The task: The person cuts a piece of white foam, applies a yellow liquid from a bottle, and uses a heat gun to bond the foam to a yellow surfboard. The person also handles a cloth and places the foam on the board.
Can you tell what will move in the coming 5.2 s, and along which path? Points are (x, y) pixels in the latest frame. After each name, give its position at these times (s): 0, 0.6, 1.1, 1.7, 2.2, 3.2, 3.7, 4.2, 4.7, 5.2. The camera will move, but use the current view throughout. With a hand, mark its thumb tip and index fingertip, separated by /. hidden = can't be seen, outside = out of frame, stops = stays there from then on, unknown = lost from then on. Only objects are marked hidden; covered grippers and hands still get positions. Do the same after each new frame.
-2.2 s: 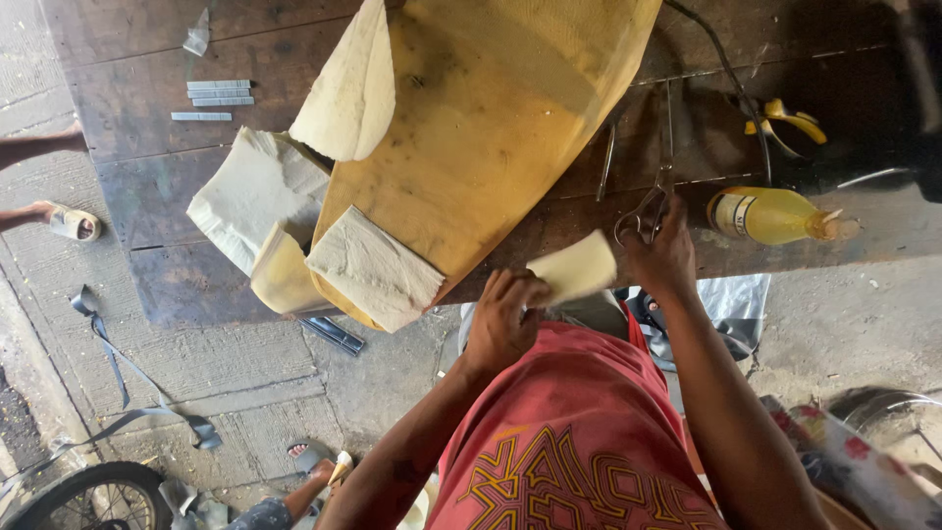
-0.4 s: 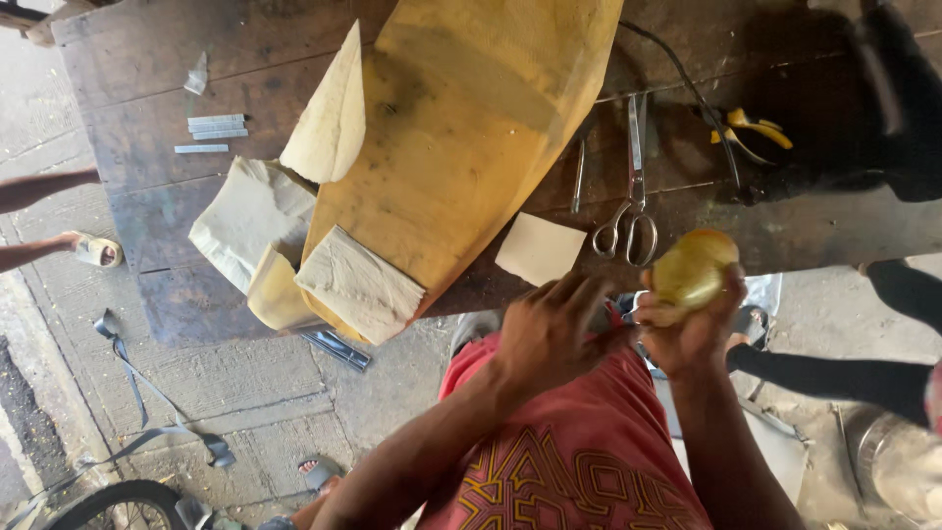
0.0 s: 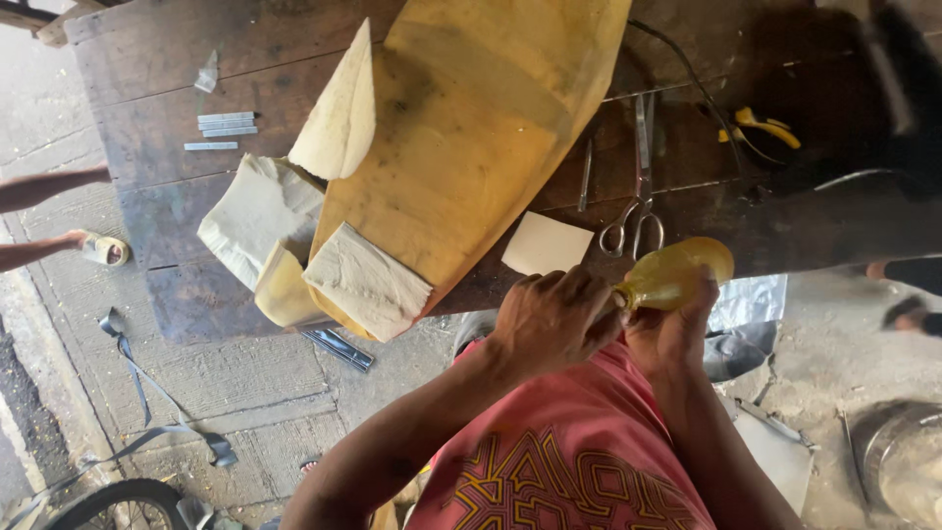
small square white foam piece: (546, 246) (546, 246) (546, 246) (546, 246) (568, 274) (538, 283) (565, 287) (568, 284) (575, 288) (572, 293)
glass bottle of yellow glue: (677, 275) (734, 274) (714, 288) (739, 293) (733, 305) (656, 266) (715, 273) (735, 289) (720, 289) (713, 299)
small bottle stopper: (618, 299) (427, 204) (438, 159) (424, 156) stops
left hand: (624, 314)/(601, 294) (434, 214)/(427, 199) (451, 191)/(423, 154) (533, 285)/(492, 246) (559, 309)/(563, 277) (514, 295)/(558, 222) (493, 242)/(585, 210) (521, 245)/(603, 214) (521, 244)/(606, 218) (523, 247)/(615, 222)
right hand: (713, 267)/(663, 255) (784, 265)/(719, 252) (759, 284)/(704, 265) (792, 295)/(719, 279) (777, 310)/(725, 280) (672, 278)/(637, 250) (674, 301)/(663, 327) (670, 295)/(661, 327) (662, 285)/(644, 327) (643, 293)/(624, 336)

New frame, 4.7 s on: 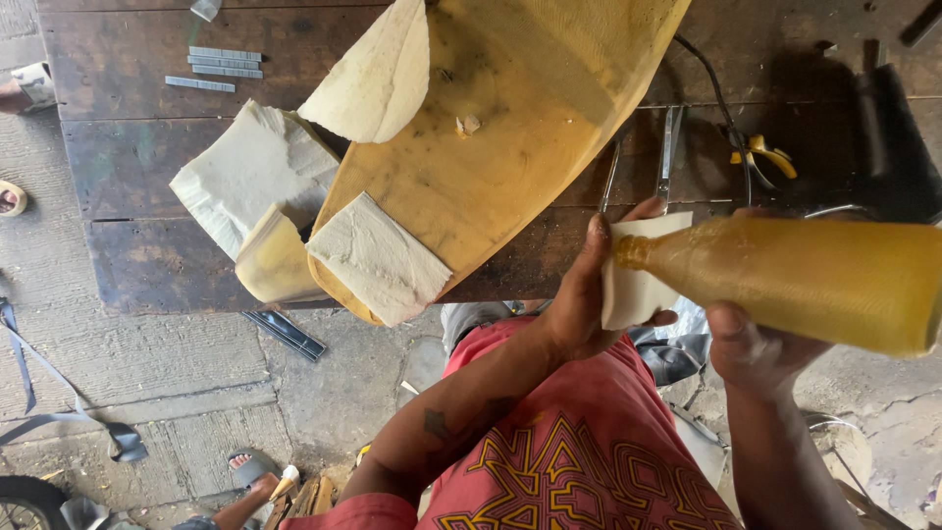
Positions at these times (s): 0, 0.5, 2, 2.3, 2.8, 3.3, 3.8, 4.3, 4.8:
small square white foam piece: (645, 269) (641, 274) (650, 272) (645, 276) (638, 268) (634, 278) (639, 259) (620, 259) (634, 267)
glass bottle of yellow glue: (795, 277) (798, 284) (820, 258) (825, 256) (816, 266) (826, 262) (822, 329) (801, 334) (789, 301)
left hand: (590, 221)/(655, 207) (591, 225)/(664, 212) (593, 208)/(658, 183) (595, 216)/(660, 190) (587, 215)/(652, 200) (592, 233)/(660, 204) (570, 201)/(643, 178) (569, 211)/(632, 177) (569, 206)/(665, 184)
right hand: (715, 274)/(730, 308) (702, 279)/(719, 315) (726, 288)/(819, 225) (757, 290)/(830, 210) (716, 285)/(804, 214) (734, 282)/(823, 196) (731, 298)/(812, 281) (744, 283)/(738, 361) (714, 330)/(752, 244)

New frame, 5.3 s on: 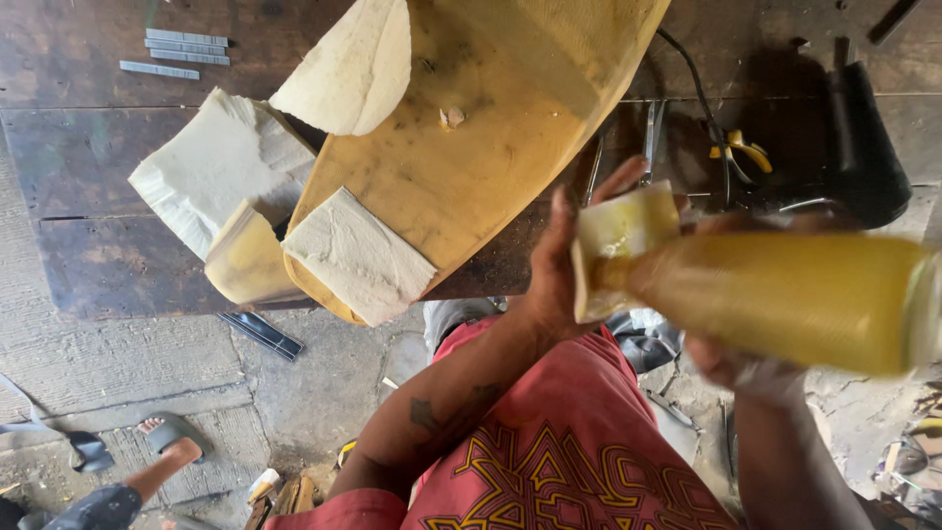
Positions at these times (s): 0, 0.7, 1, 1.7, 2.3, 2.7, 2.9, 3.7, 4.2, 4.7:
small square white foam piece: (626, 250) (619, 248) (632, 271) (596, 235) (509, 261) (511, 274) (493, 269) (437, 296) (349, 360) (307, 407)
glass bottle of yellow glue: hidden (845, 343) (872, 288) (815, 331) (768, 263) (742, 220) stops
curved yellow-stained foam scrap: (244, 258) (244, 258) (244, 258) (244, 258) (244, 258) (244, 258) (244, 258) (244, 258) (244, 258) (272, 291)
left hand: (546, 189)/(643, 162) (534, 192)/(637, 177) (570, 227)/(651, 194) (513, 183)/(594, 150) (426, 223)/(515, 196) (431, 245)/(506, 206) (413, 248)/(479, 200) (355, 299)/(419, 236) (278, 385)/(318, 303) (248, 453)/(275, 362)
right hand: (661, 306)/(728, 237) (715, 323)/(772, 250) (717, 275)/(794, 185) (734, 328)/(725, 237) (759, 259)/(676, 254) (738, 218)/(647, 215) (731, 240)/(657, 237) (573, 190)/(582, 169) (404, 116)/(377, 71) (302, 275)/(248, 236)

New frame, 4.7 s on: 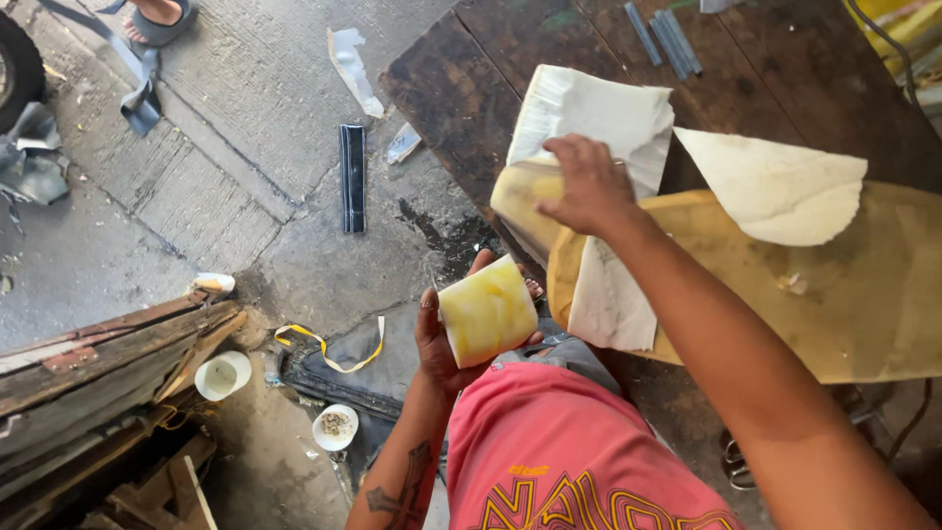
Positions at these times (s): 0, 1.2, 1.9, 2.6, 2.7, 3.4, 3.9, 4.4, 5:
small square white foam piece: (487, 311) (455, 300) (628, 337) (658, 338) (663, 340) (760, 343) (782, 350) (764, 357) (752, 396)
curved yellow-stained foam scrap: (530, 200) (630, 289) (759, 270) (814, 244) (838, 247) outside outside outside outside
left hand: (421, 290)/(490, 251) (374, 295)/(448, 231) (560, 271)/(659, 275) (597, 275)/(687, 307) (602, 276)/(690, 301) (727, 267)/(803, 296) (756, 278)/(821, 301) (725, 278)/(798, 311) (728, 324)/(791, 360)
right hand: (538, 209)/(550, 145) (651, 317)/(659, 240) (744, 344)/(679, 301) (786, 318)/(734, 277) (811, 319)/(755, 277) (846, 397)/(834, 345) (848, 408)/(841, 360) (897, 438)/(905, 394) (908, 447)/(900, 384)

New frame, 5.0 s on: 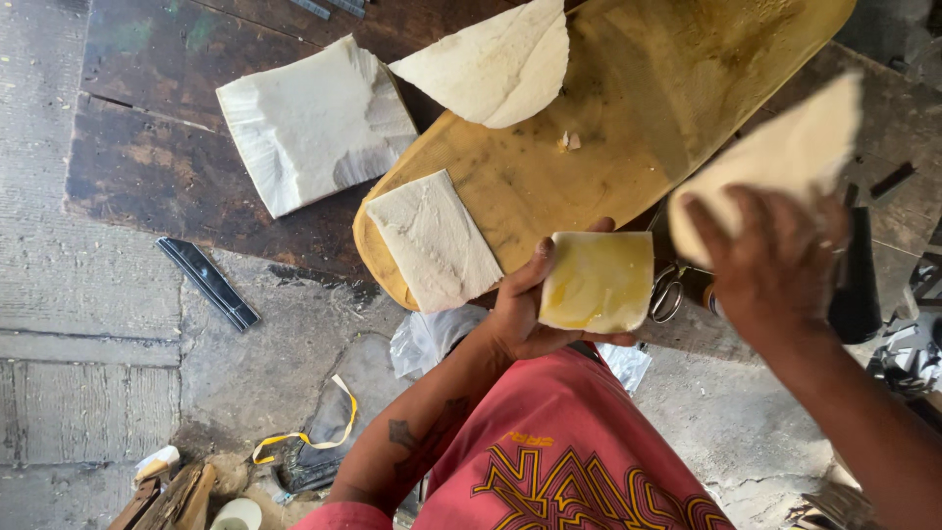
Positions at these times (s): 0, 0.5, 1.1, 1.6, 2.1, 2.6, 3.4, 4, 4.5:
small square white foam piece: (596, 281) (576, 252) (578, 260) (580, 258) (601, 256) (603, 285) (603, 294) (608, 316) (598, 314)
curved yellow-stained foam scrap: (765, 172) (688, 301) (619, 306) (675, 318) (624, 322) (725, 306) (641, 291) (705, 249) (750, 242)
left hand: (537, 239)/(608, 229) (520, 220)/(571, 200) (539, 223)/(562, 217) (541, 225)/(567, 195) (567, 240)/(599, 213) (573, 243)/(620, 236) (600, 262)/(639, 282) (594, 264)/(640, 285) (554, 263)/(628, 280)
right hand: (729, 233)/(688, 193) (694, 331)/(706, 262) (642, 349)/(619, 280) (699, 373)/(669, 309) (638, 342)/(618, 289) (751, 340)/(738, 270) (653, 355)/(610, 295) (676, 304)/(654, 263) (712, 318)/(697, 267)

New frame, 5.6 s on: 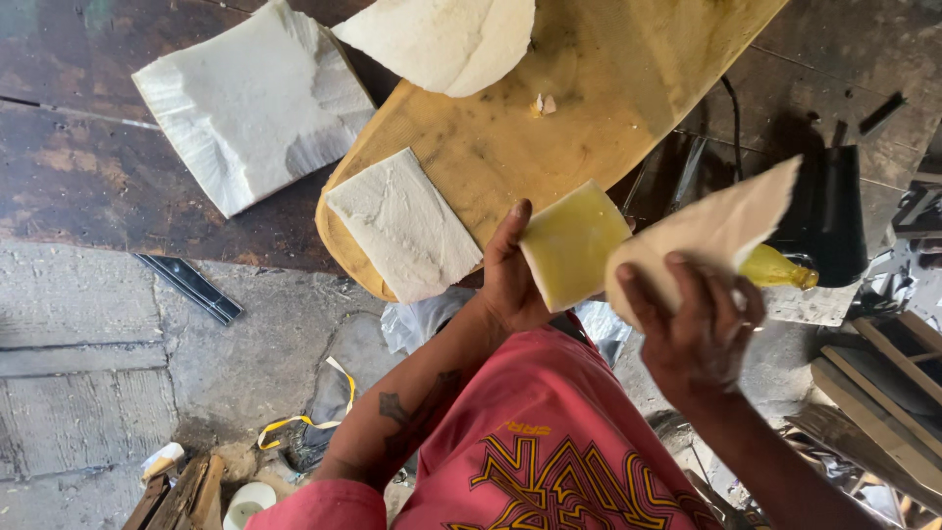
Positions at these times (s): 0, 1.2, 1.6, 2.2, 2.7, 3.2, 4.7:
small square white foam piece: (575, 246) (592, 291) (588, 303) (535, 233) (662, 132) (712, 115) (712, 115)
small bottle stopper: (545, 105) (545, 105) (545, 105) (545, 105) (545, 105) (545, 105) (800, 256)
curved yellow-stained foam scrap: (699, 243) (859, 221) (806, 214) (794, 354) (876, 360) (869, 297) (904, 302)
left hand: (519, 199)/(594, 206) (546, 230)/(610, 241) (562, 244)/(616, 259) (478, 185)/(523, 193) (531, 70)/(569, 87) (552, 108)/(517, 53) (799, 258)/(833, 238)
right hand: (653, 287)/(630, 269) (662, 275)/(645, 242) (663, 287)/(612, 261) (692, 398)/(710, 374) (720, 380)/(718, 365) (705, 306)/(712, 303) (608, 368)/(617, 360)

